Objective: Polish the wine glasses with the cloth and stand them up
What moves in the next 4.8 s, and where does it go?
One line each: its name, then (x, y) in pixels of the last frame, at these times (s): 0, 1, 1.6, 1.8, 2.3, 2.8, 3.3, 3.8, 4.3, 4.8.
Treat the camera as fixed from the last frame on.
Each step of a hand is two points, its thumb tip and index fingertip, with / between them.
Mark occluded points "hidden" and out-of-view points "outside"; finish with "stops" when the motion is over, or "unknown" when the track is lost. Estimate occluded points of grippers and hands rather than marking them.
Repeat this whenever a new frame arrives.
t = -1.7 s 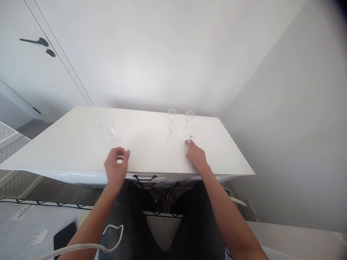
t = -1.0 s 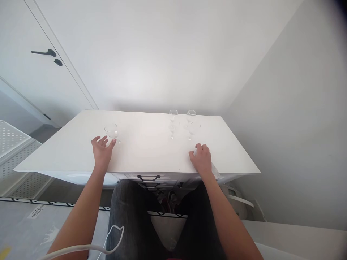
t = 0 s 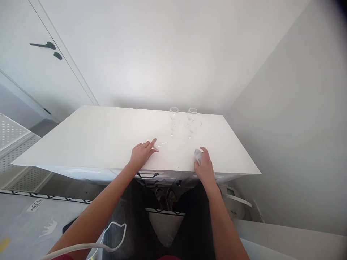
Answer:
clear wine glass: (162, 144) (161, 150) (161, 150) (160, 149) (160, 150) (154, 137) (153, 143) (142, 137) (146, 143) (143, 136)
light grey cloth: (198, 155) (168, 154) (166, 152) (170, 153) (168, 150) (180, 152) (158, 149) (147, 151) (167, 147) (155, 150)
left hand: (156, 148)/(155, 140) (155, 149)/(159, 145) (159, 152)/(161, 145) (158, 150)/(160, 146) (159, 152)/(159, 147) (153, 144)/(153, 139) (154, 149)/(153, 152) (148, 141)/(149, 145) (156, 149)/(155, 150) (150, 141)/(150, 146)
right hand: (194, 159)/(197, 149) (169, 154)/(164, 151) (172, 156)/(163, 150) (170, 153)/(167, 151) (177, 152)/(167, 150) (184, 142)/(182, 146) (162, 132)/(157, 135) (149, 142)/(150, 127) (143, 140)/(150, 144) (160, 126)/(151, 129)

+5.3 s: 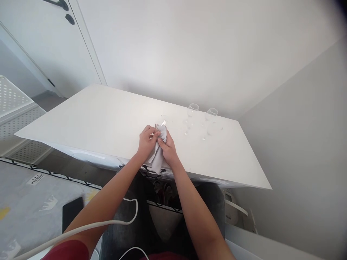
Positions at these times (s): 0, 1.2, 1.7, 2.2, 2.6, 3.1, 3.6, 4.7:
clear wine glass: (161, 125) (160, 127) (159, 128) (152, 129) (161, 132) (142, 119) (164, 131) (186, 140)
light grey cloth: (158, 149) (161, 150) (163, 153) (167, 148) (181, 149) (163, 157) (165, 166) (184, 180)
left hand: (159, 132)/(159, 137) (163, 132)/(163, 124) (163, 128)/(163, 123) (164, 140)/(155, 120) (168, 138)/(165, 122) (154, 125)/(141, 110) (174, 137)/(167, 123) (163, 140)/(163, 136)
right hand: (159, 138)/(159, 127) (165, 134)/(167, 134) (163, 139)/(163, 137) (172, 133)/(168, 134) (172, 133)/(170, 139) (164, 136)/(166, 147) (165, 156)/(161, 145) (187, 167)/(183, 155)

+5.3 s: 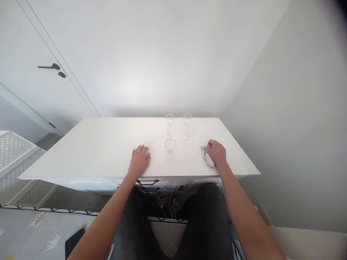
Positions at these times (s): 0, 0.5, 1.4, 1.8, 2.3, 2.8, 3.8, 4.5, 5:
clear wine glass: (170, 147) (170, 147) (170, 143) (132, 138) (106, 135) (91, 148) stops
clear wine glass: (170, 131) (170, 131) (170, 131) (135, 133) (110, 132) stops
clear wine glass: (170, 120) (170, 120) (170, 120) (170, 120) (170, 120) (170, 120) (174, 119) (177, 118) (167, 123)
clear wine glass: (187, 119) (187, 119) (187, 119) (187, 119) (187, 119) (187, 119) (187, 119) (188, 119) (178, 124)
clear wine glass: (189, 132) (189, 132) (189, 132) (189, 132) (189, 132) (189, 132) (189, 132) (191, 134) (181, 135)
left hand: (148, 154)/(148, 149) (148, 155)/(148, 149) (171, 153)/(173, 147) (138, 149)/(140, 142) (116, 142)/(114, 140) (116, 151)/(105, 145) (182, 140)/(182, 134) (188, 140)/(187, 133) (178, 142)/(179, 137)

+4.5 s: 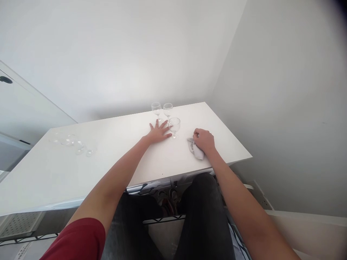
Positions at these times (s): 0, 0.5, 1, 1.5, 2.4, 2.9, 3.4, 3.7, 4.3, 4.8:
clear wine glass: (157, 110) (146, 119) (111, 141) (69, 164) stops
clear wine glass: (168, 110) (157, 118) (117, 139) (79, 153) (82, 149) stops
clear wine glass: (175, 126) (163, 130) (126, 147) (84, 162) (79, 166) stops
light grey cloth: (196, 149) (196, 149) (197, 149) (199, 149) hidden hidden hidden (164, 150) (137, 125) (142, 128)
left hand: (173, 134)/(172, 126) (162, 139)/(163, 133) (128, 159)/(127, 153) (91, 172)/(91, 169) outside outside (103, 242)/(108, 242) (115, 225)/(117, 224) (115, 225)/(118, 226) (113, 225)/(114, 228)

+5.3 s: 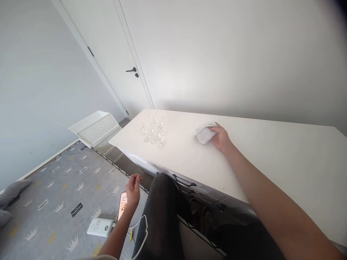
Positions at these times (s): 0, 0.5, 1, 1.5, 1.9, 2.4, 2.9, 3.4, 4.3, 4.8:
clear wine glass: (161, 139) (161, 139) (184, 129) (206, 115) (210, 117) (206, 117) (206, 117) (209, 118) (239, 113) (237, 125)
light grey cloth: (206, 134) (202, 132) (208, 128) (219, 119) (215, 123) (215, 122) (217, 125) (219, 123) (243, 120) (246, 121)
left hand: (139, 176)/(141, 178) (149, 139)/(153, 139) (178, 121)/(183, 122) (210, 113)/(208, 114) (215, 114)/(214, 117) (212, 112)/(211, 117) (212, 112)/(211, 116) (215, 114)/(213, 115) (221, 116)/(222, 120) (233, 130)/(232, 131)
right hand: (209, 128)/(211, 125) (207, 134)/(213, 130) (215, 127)/(214, 122) (217, 124)/(221, 119) (212, 129)/(219, 113) (213, 131)/(217, 115) (217, 131)/(222, 115) (217, 130)/(223, 114) (247, 116)/(253, 113) (259, 114)/(258, 113)

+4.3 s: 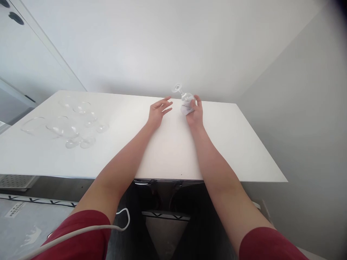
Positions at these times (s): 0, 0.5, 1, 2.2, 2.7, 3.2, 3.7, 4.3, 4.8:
clear wine glass: (184, 96) (183, 109) (178, 106) (179, 108) (177, 105) (180, 106) (173, 98) (164, 103) (163, 102)
light grey cloth: (188, 103) (190, 104) (180, 101) (179, 104) (177, 97) (177, 104) (171, 100) (168, 112) (164, 112)
left hand: (168, 100)/(170, 104) (180, 115)/(180, 116) (177, 110)/(180, 107) (176, 112)/(173, 118) stops
right hand: (190, 99)/(194, 96) (199, 97)/(198, 96) (189, 98)/(185, 97) (188, 99)/(177, 105) (174, 103)/(171, 100) (193, 95)/(178, 103) (173, 102)/(172, 102) (163, 109)/(167, 111) (164, 108)/(167, 113)

